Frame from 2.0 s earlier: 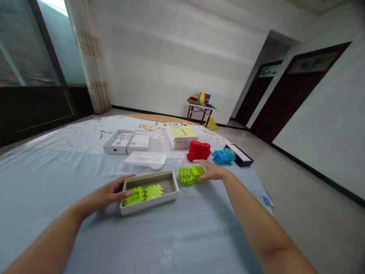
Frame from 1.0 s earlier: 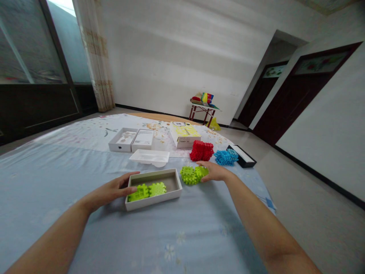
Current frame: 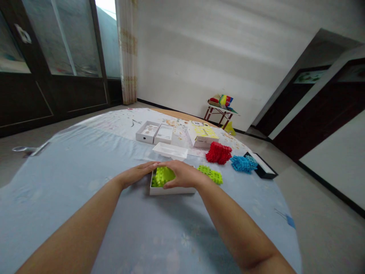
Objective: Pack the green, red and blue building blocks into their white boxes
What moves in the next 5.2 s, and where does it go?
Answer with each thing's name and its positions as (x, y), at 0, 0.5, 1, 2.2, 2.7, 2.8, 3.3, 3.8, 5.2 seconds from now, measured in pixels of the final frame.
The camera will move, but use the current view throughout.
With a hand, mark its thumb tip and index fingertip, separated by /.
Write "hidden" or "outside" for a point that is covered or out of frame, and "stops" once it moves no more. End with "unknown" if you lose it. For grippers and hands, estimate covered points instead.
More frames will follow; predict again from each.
stack of solid green square blocks: (165, 175) (169, 174) (171, 171) (181, 173) (176, 179) (174, 180) (176, 179) (176, 179) hidden
green lattice square blocks: hidden hidden hidden hidden hidden hidden hidden (217, 175) (183, 174)
left hand: (157, 165)/(161, 164) (156, 163)/(162, 163) (157, 164)/(162, 164) (159, 169)/(164, 164) (160, 172)/(165, 164) (160, 173)/(166, 164) (157, 166)/(161, 161) stops
right hand: (165, 190)/(155, 166) (168, 186)/(160, 165) (170, 185)/(164, 161) (178, 188)/(172, 165) (181, 179)/(176, 170) (180, 182)/(175, 174) (217, 166)/(215, 160) (216, 182)/(214, 168) (182, 188)/(176, 166)

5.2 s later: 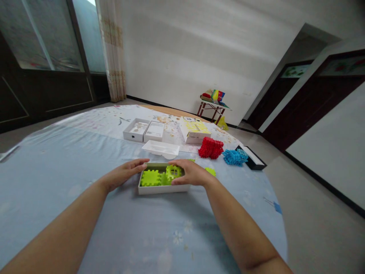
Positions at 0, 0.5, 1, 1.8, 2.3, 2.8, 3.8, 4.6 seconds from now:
green lattice square blocks: (174, 172) (168, 176) stops
solid green square blocks: (210, 172) (210, 172) (211, 172) (212, 172) (193, 169) (183, 175) (182, 176) (180, 178)
right hand: (173, 186)/(167, 165) (173, 176)/(169, 166) (189, 166)/(186, 157) (210, 177)/(208, 166) (191, 177)/(189, 158) (182, 184)/(175, 167) (185, 182)/(173, 167) (183, 177)/(173, 169)

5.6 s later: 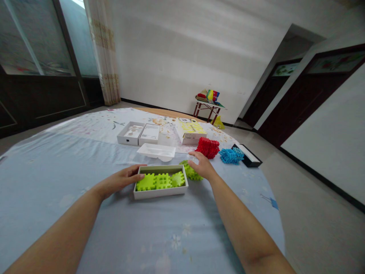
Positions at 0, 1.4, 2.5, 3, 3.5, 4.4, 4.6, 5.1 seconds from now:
green square blocks with small holes: hidden hidden (193, 169) (192, 172) (191, 172) (179, 175) (177, 176) (176, 178)
right hand: (190, 162)/(188, 155) (185, 168)/(184, 160) (197, 172)/(191, 164) (190, 181)/(189, 169) (192, 180)/(190, 170) (182, 185)/(176, 170) (181, 180)/(175, 169) (178, 177)/(172, 172)

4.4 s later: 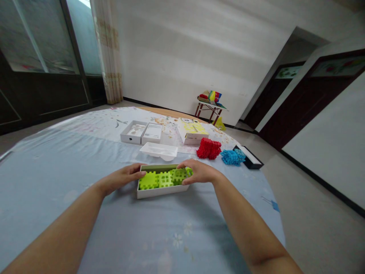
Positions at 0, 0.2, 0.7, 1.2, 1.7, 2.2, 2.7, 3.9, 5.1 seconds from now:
right hand: (184, 184)/(178, 170) (183, 179)/(178, 168) (180, 176)/(174, 171) (178, 176)/(174, 169) (186, 167)/(182, 162) (178, 186)/(175, 174) (184, 182)/(175, 175) (196, 179)/(193, 166) (201, 179)/(200, 165)

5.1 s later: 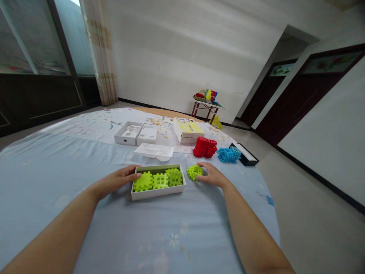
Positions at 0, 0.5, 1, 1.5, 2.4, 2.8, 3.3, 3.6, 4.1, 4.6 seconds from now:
green open-frame square blocks: (196, 171) (197, 166) (175, 176) (175, 174) (174, 178) stops
green arch block: hidden hidden hidden hidden hidden (194, 172) (195, 174) (194, 172) (196, 165) (153, 164)
left hand: (142, 174)/(149, 169) (142, 175)/(150, 170) (142, 174)/(149, 169) (143, 175)/(150, 171) (142, 176)/(149, 169) (140, 172)/(145, 166) (140, 172)/(146, 166) (141, 173)/(147, 167) (139, 170)/(145, 167) (133, 163)/(144, 167)
right hand: (197, 178)/(197, 164) (198, 172)/(198, 158) (180, 184)/(177, 166) (179, 183)/(175, 166) (183, 169)/(181, 160) (196, 181)/(193, 166) (196, 181)/(194, 172) (197, 171)/(195, 169) (200, 164)/(198, 163) (156, 164)/(154, 161)

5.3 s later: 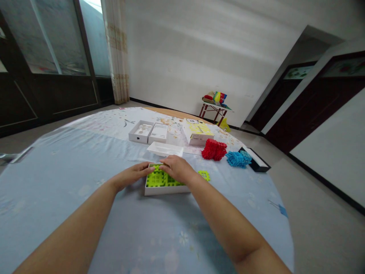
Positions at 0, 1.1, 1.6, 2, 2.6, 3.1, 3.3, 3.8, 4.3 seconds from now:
green arch block: (204, 176) (206, 167) (198, 159) (172, 166) (170, 169) (170, 171) (168, 172) (170, 177) (170, 177)
right hand: (160, 168)/(160, 164) (208, 168)/(204, 168) (203, 160)/(200, 156) (177, 166)/(171, 165) (174, 168)/(170, 167) (175, 169)/(171, 169) (173, 170)/(169, 172) (186, 166)/(182, 164) (178, 181)/(176, 179)

